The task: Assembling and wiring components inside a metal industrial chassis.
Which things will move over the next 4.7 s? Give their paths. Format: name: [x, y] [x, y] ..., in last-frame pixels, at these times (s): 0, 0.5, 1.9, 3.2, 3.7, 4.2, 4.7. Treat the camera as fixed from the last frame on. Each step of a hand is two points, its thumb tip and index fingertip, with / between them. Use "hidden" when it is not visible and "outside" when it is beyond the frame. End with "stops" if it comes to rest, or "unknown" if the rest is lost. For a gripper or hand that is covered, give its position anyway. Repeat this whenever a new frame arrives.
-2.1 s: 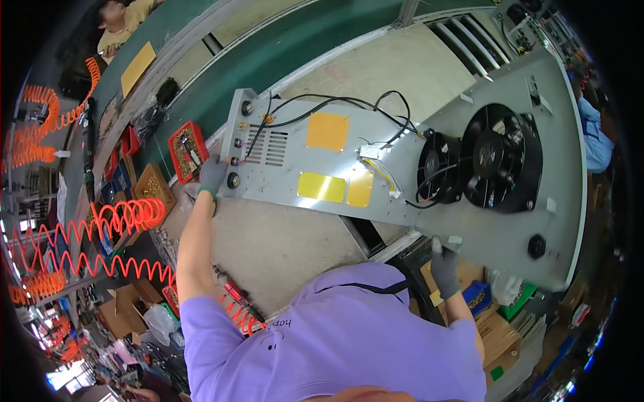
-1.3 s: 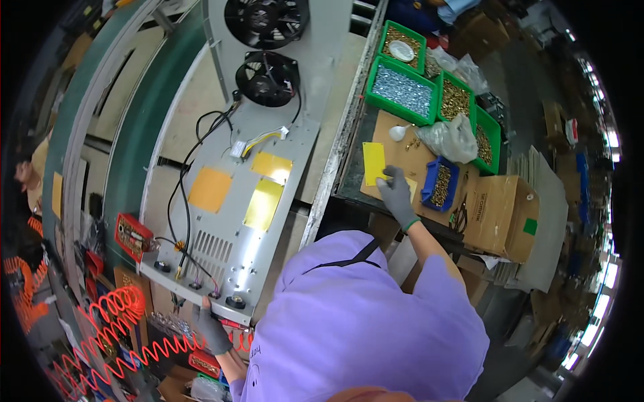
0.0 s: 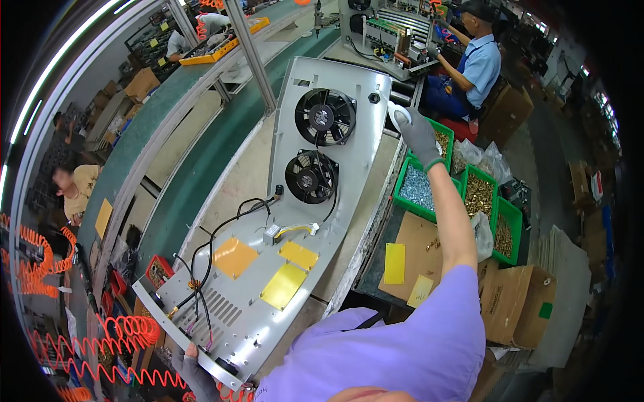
grey metal chassis with two fans and wiring: [287, 229] [288, 228] [287, 227] [278, 239] [268, 243] [270, 242] [275, 238]
small white glue bottle: [401, 117] [398, 109] [398, 110] [428, 235] [403, 242] [403, 242] hidden
left hand: [188, 345]/[195, 341] [190, 346]/[197, 343] [189, 346]/[195, 343] [192, 346]/[193, 340] [199, 350]/[201, 343] [204, 348]/[207, 341] [215, 351]/[217, 344]
right hand: [397, 113]/[402, 111] [396, 103]/[402, 106] [397, 102]/[404, 107] [423, 237]/[429, 230] [355, 259]/[354, 252] [193, 312]/[186, 307] [200, 315]/[197, 310]

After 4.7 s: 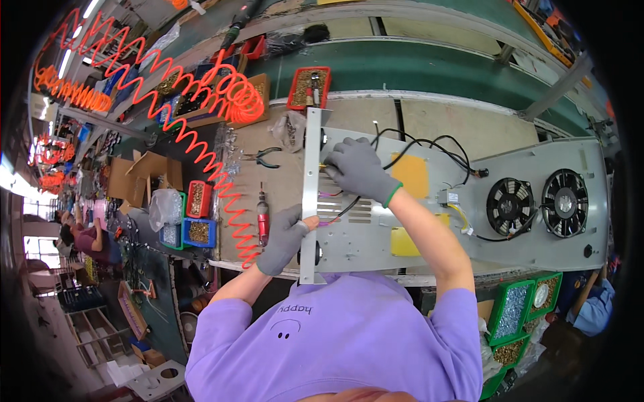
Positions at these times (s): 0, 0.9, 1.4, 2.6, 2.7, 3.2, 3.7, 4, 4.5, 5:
grey metal chassis with two fans and wiring: [455, 206] [449, 208] [450, 205] [437, 201] stops
green-handled pliers: [264, 158] [264, 158] [264, 158] [310, 169] [328, 167] [340, 163] [344, 163] [334, 171] [334, 175] [340, 166]
left hand: [313, 220]/[317, 214] [308, 218]/[311, 217] [306, 213]/[306, 220] [302, 173]/[305, 187] [301, 172]/[311, 183] [339, 189]/[344, 184] [337, 188]/[341, 181] [336, 188]/[339, 180] [328, 187]/[329, 180] [337, 187]/[342, 183]
right hand: [332, 171]/[332, 163] [326, 179]/[327, 177] [332, 187]/[335, 186] [304, 186]/[302, 140] [317, 168]/[322, 131] [337, 146]/[342, 133] [335, 139]/[337, 136] [323, 168]/[326, 153] [317, 183]/[320, 164] [324, 148]/[329, 137]

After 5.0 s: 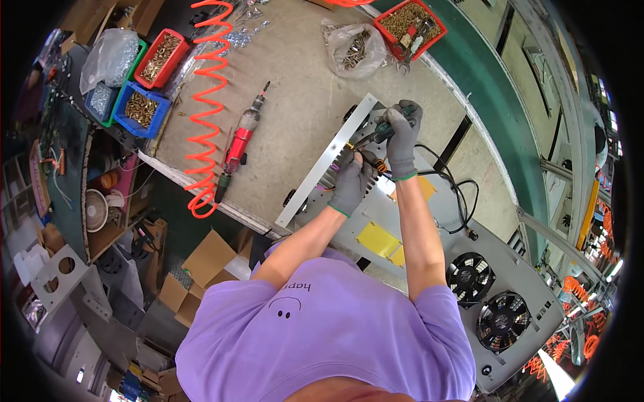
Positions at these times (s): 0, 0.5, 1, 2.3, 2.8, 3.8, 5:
grey metal chassis with two fans and wiring: [441, 241] [441, 241] [441, 241] [439, 270] [460, 288] stops
green-handled pliers: [377, 134] [376, 137] [372, 156] [284, 102] stops
left hand: [357, 152]/[366, 151] [358, 152]/[366, 153] [360, 158]/[367, 152] [322, 156]/[320, 145] [379, 186]/[382, 179] [280, 206]/[281, 198] [138, 244]/[136, 240]
right hand: [389, 111]/[401, 103] [384, 116]/[399, 106] [361, 159]/[387, 146] [372, 265]/[376, 271] [362, 260]/[366, 265] [359, 267]/[367, 268] unknown

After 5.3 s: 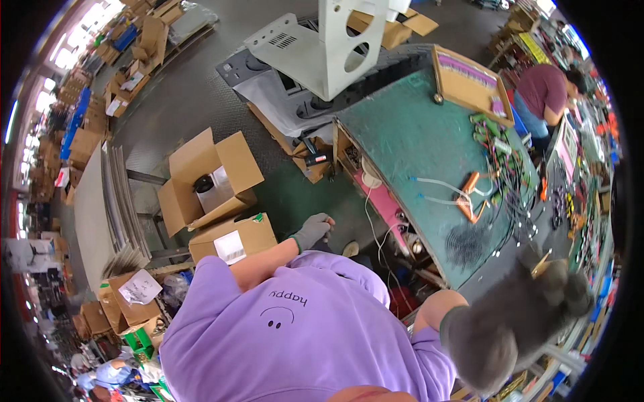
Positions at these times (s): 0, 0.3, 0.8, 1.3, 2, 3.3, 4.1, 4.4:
bare grey metal chassis with fan holes: [320, 70] [320, 70] [335, 58] [334, 68] [353, 60] outside outside outside
left hand: [327, 226]/[331, 223] [271, 162]/[275, 159] [261, 44]/[257, 39] [259, 39]/[263, 43] outside [349, 394]/[341, 391] [359, 384]/[355, 382] [365, 387]/[362, 385]
right hand: [515, 282]/[571, 232] [382, 70]/[386, 61] [371, 57]/[373, 57] [355, 48]/[356, 46] [409, 79]/[401, 74] outside/[149, 401] outside outside

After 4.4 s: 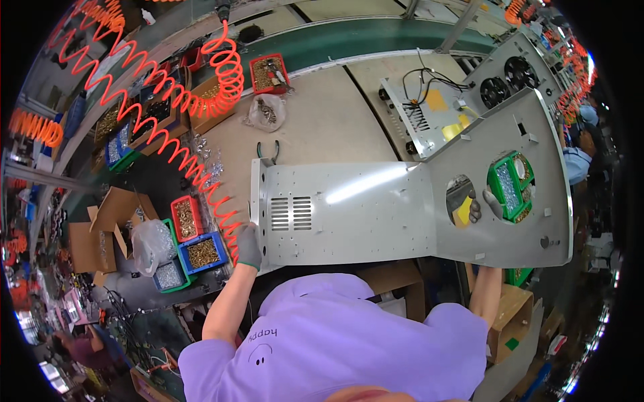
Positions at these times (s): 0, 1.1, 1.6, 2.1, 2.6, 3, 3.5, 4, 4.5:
bare grey metal chassis with fan holes: [421, 211] [359, 167] stops
open cardboard box: [126, 219] [126, 219] [126, 219] [126, 219] [126, 219] [126, 219] [122, 221] [126, 228] [115, 231]
black and brass socket connector: hidden hidden [124, 231] [130, 225] [136, 218] [162, 176] hidden hidden hidden
black and brass socket connector: hidden hidden hidden hidden [130, 222] [161, 189] hidden hidden hidden
bunch of silver bolts: hidden [141, 221] [141, 221] [141, 221] [141, 221] [141, 221] [141, 221] [148, 227] [127, 234]
left hand: [253, 224]/[259, 222] [155, 243]/[153, 240] [137, 240]/[128, 237] [138, 222]/[129, 223] [124, 222]/[119, 216] [133, 259]/[121, 259] [114, 244]/[119, 241] [128, 258]/[134, 257] [121, 265]/[127, 261]
right hand: [486, 192]/[478, 193] [421, 250]/[425, 250] [305, 240]/[307, 241] [196, 246]/[198, 239] [125, 219]/[128, 215] [148, 175]/[154, 172] [140, 202]/[144, 184] [152, 198]/[148, 184] [145, 197]/[145, 190]

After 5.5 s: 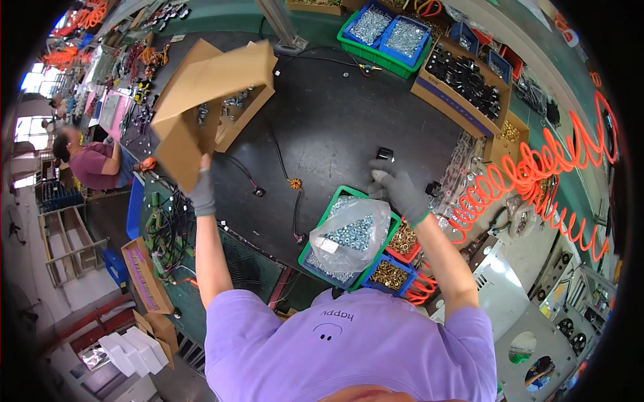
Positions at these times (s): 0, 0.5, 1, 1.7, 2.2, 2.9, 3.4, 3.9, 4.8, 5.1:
bare grey metal chassis with fan holes: [511, 320] [511, 320] [511, 320] [511, 320] [511, 320] [511, 320] [511, 320] [511, 320] [510, 340] [511, 350]
open cardboard box: [209, 106] [203, 113] [144, 325] [209, 381] [213, 366] hidden hidden hidden hidden hidden
black and brass socket connector: [385, 155] [385, 155] [385, 155] [385, 155] [385, 155] [388, 158] [434, 172] [491, 296] [494, 331] [494, 331]
black and brass socket connector: [380, 179] [380, 180] [380, 180] [380, 180] [380, 180] hidden hidden [479, 304] [482, 312] [478, 310]
left hand: [204, 157]/[184, 155] [201, 154]/[186, 143] [177, 321]/[172, 310] [232, 357]/[229, 360] [231, 315]/[231, 311] [386, 179]/[390, 143] [427, 183]/[438, 167] [458, 264]/[465, 252] [448, 284]/[448, 271] [472, 323]/[480, 314]
right hand: [376, 173]/[371, 164] [395, 187]/[390, 176] [423, 196]/[419, 181] [422, 245]/[417, 235] [445, 238]/[445, 227] [434, 232]/[438, 219] [453, 260]/[452, 242] [492, 294]/[497, 288] [490, 315]/[491, 304] [485, 314]/[489, 299]

